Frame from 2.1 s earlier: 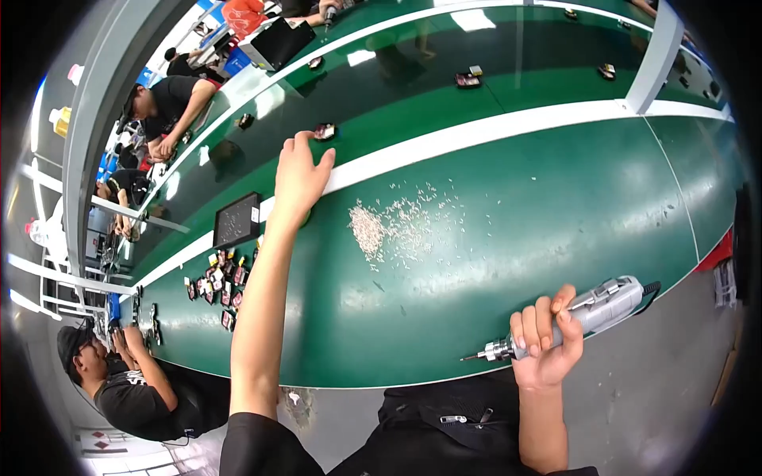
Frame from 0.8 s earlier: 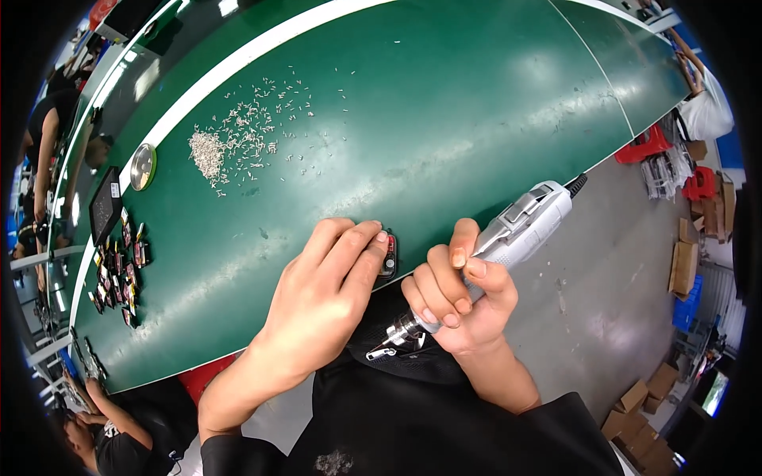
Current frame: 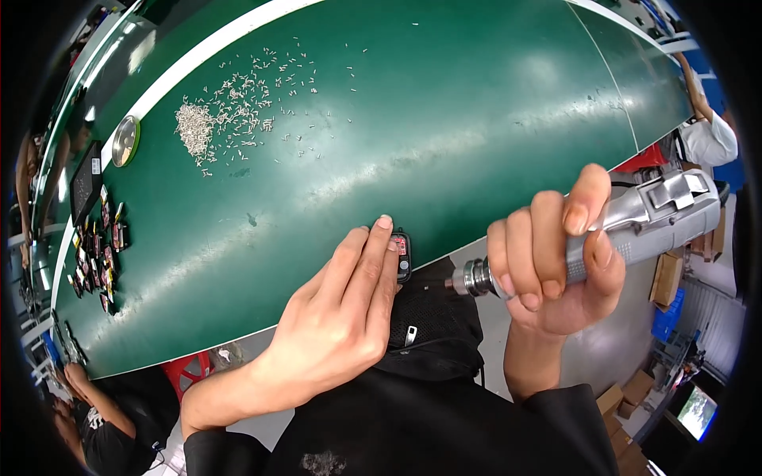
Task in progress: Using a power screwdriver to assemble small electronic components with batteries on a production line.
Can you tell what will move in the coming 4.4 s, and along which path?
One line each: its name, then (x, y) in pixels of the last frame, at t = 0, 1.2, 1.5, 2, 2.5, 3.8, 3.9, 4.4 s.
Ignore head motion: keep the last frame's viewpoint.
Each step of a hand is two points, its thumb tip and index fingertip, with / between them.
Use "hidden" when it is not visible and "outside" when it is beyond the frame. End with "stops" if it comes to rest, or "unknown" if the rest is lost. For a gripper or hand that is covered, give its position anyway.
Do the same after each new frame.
silver power screwdriver: (595, 244) (560, 201) (585, 237) (510, 196) (525, 195) (563, 297) (564, 298) (557, 228)
small black electronic module with battery: (401, 253) (397, 247) (245, 232) hidden hidden hidden hidden hidden
left hand: (364, 291)/(379, 248) (376, 289)/(383, 255) (234, 278)/(230, 245) (163, 194)/(149, 168) (172, 139)/(167, 137) (356, 321)/(376, 325) (362, 318)/(376, 322) (221, 148)/(224, 119)
right hand: (597, 239)/(579, 222) (455, 282)/(465, 254) (593, 292)/(583, 272) (520, 193)/(509, 194) (525, 193)/(512, 196) (634, 285)/(617, 268) (632, 284)/(614, 267) (579, 196)/(567, 197)

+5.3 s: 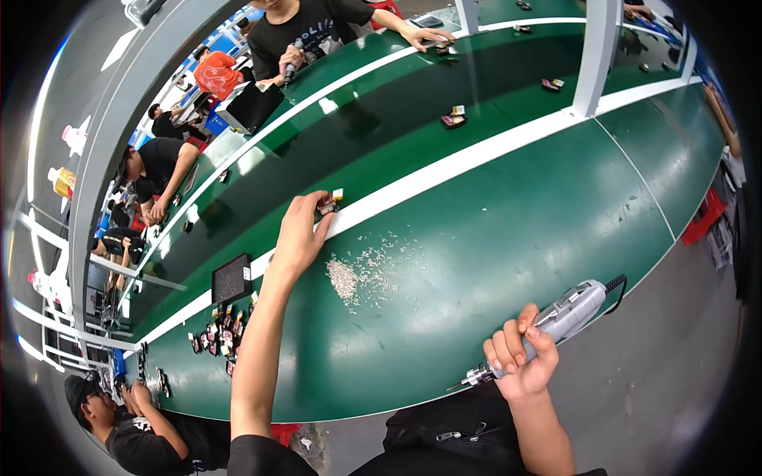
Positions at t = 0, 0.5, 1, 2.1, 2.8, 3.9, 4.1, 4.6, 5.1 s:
silver power screwdriver: (542, 331) (518, 369) (493, 381) (545, 357) (517, 328) (518, 334) (513, 364) (562, 319) (559, 317)
small black electronic module with battery: (326, 207) (442, 351) (451, 359) (459, 359) (456, 356) (454, 362) (457, 371) hidden hidden
left hand: (330, 219)/(325, 196) (429, 363)/(442, 342) (444, 360)/(451, 348) (444, 382)/(456, 356) (444, 384)/(455, 357) (440, 383)/(452, 357) (445, 384)/(458, 359) (244, 333)/(221, 315) (321, 272)/(319, 264)
right hand: (533, 326)/(526, 328) (506, 375)/(498, 376) (464, 393)/(461, 389) (552, 355)/(547, 354) (525, 316)/(514, 315) (461, 359)/(475, 348) (481, 397)/(484, 385) (567, 319)/(564, 317) (560, 309)/(554, 311)

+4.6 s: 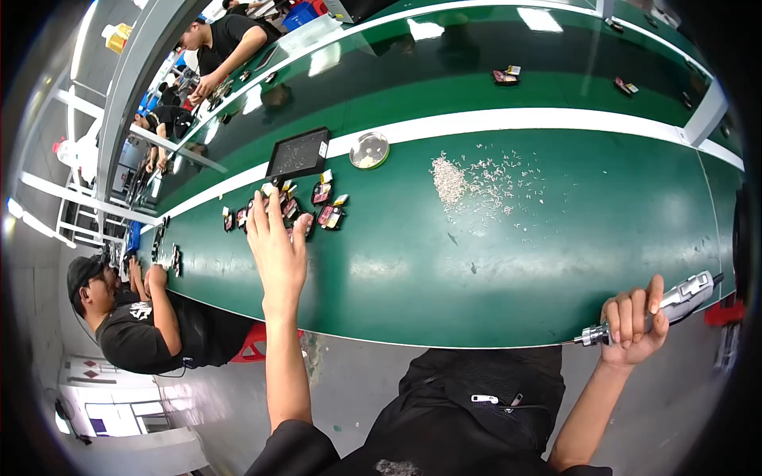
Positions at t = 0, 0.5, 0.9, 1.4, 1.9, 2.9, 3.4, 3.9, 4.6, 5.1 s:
silver power screwdriver: (652, 312) (645, 310) (644, 308) (646, 312) (642, 326) (641, 329) (625, 316) (625, 310) (621, 339) (580, 355)
small black electronic module with battery: (506, 77) (506, 77) (506, 77) (506, 77) (506, 77) (506, 77) (506, 77) (444, 73) (549, 307) (549, 318)
left hand: (303, 217)/(282, 189) (422, 173)/(423, 163) (416, 173)/(420, 168) (401, 195)/(398, 194) (516, 328)/(513, 339) (531, 325)/(537, 324) (422, 108)/(415, 103) (429, 89)/(427, 71) (508, 319)/(539, 296) (515, 323)/(535, 308)
right hand: (658, 313)/(653, 310) (649, 303)/(643, 302) (647, 304)/(640, 303) (646, 306)/(641, 304) (662, 309)/(660, 303) (663, 318)/(661, 308) (630, 302)/(627, 298) (621, 301)/(619, 298) (623, 335)/(617, 334) (563, 354)/(558, 350)

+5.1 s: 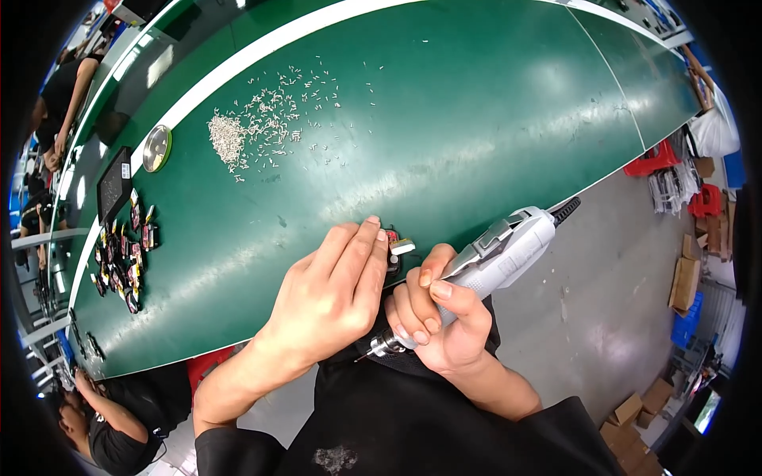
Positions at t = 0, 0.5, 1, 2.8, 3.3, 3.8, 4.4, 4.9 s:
silver power screwdriver: (467, 276) (464, 271) (467, 265) (502, 189) (492, 187) (498, 187) (476, 185) (477, 181)
left hand: (366, 263)/(379, 237) (368, 268)/(382, 238) (373, 277)/(380, 241) (370, 278)/(382, 244) (369, 281)/(382, 247) (367, 283)/(383, 247) stops
right hand: (441, 283)/(432, 280) (432, 279)/(422, 272) (444, 282)/(434, 276) (540, 144)/(508, 143) (529, 150)/(490, 152) (532, 148)/(491, 147) (507, 150)/(457, 153) (505, 142)/(456, 146)

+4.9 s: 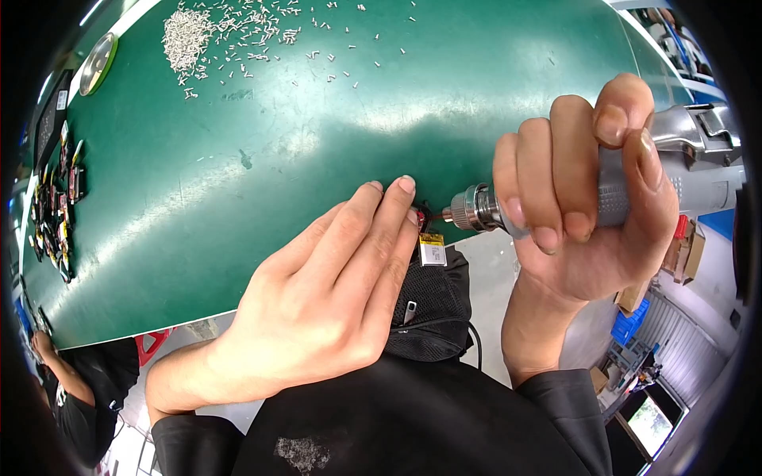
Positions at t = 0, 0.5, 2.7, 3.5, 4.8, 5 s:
silver power screwdriver: (613, 186) (637, 235) (596, 176) (634, 240) (639, 269) (642, 247)
left hand: (360, 265)/(396, 215) (364, 275)/(387, 223) (140, 65)/(136, 65) (355, 281)/(359, 273) (436, 302)/(442, 263) (127, 264)/(222, 106)
right hand: (651, 154)/(620, 134) (649, 242)/(588, 216) (592, 169)/(583, 165) (664, 221)/(668, 222) (682, 263)/(679, 251) (666, 223)/(660, 214)

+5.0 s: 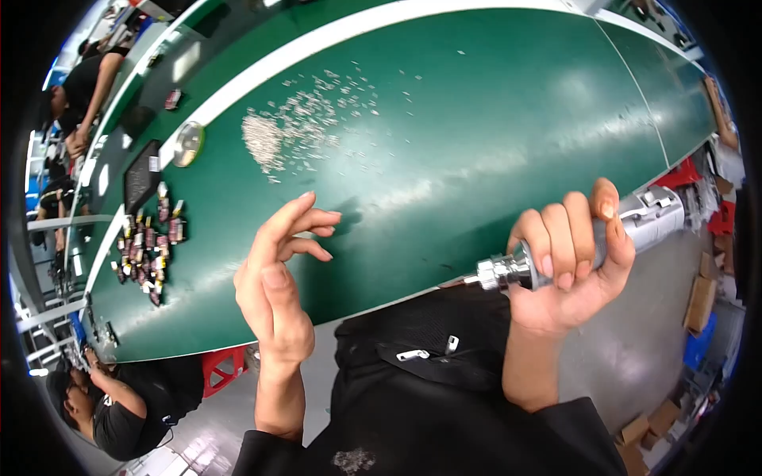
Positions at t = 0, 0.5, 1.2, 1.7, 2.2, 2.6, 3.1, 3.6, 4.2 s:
silver power screwdriver: (586, 242) (541, 224) (547, 223) (550, 251) (510, 276) (515, 274) (581, 220) (555, 205) (562, 202)
small black electronic module with battery: (174, 99) (184, 103) (215, 90) (447, 222) (458, 232) (460, 238) (446, 240) (440, 236) (428, 253)
left hand: (270, 250)/(307, 192) (202, 100)/(187, 101) (230, 113)/(222, 88) (401, 254)/(434, 217) (416, 251)/(431, 225) (426, 274)/(440, 242) stops
right hand: (607, 214)/(597, 209) (542, 206)/(534, 209) (543, 213)/(535, 216) (545, 251)/(535, 254) (475, 283)/(470, 282) (489, 286)/(483, 284) (613, 203)/(589, 192) (579, 186)/(553, 188) (504, 244)/(510, 226)

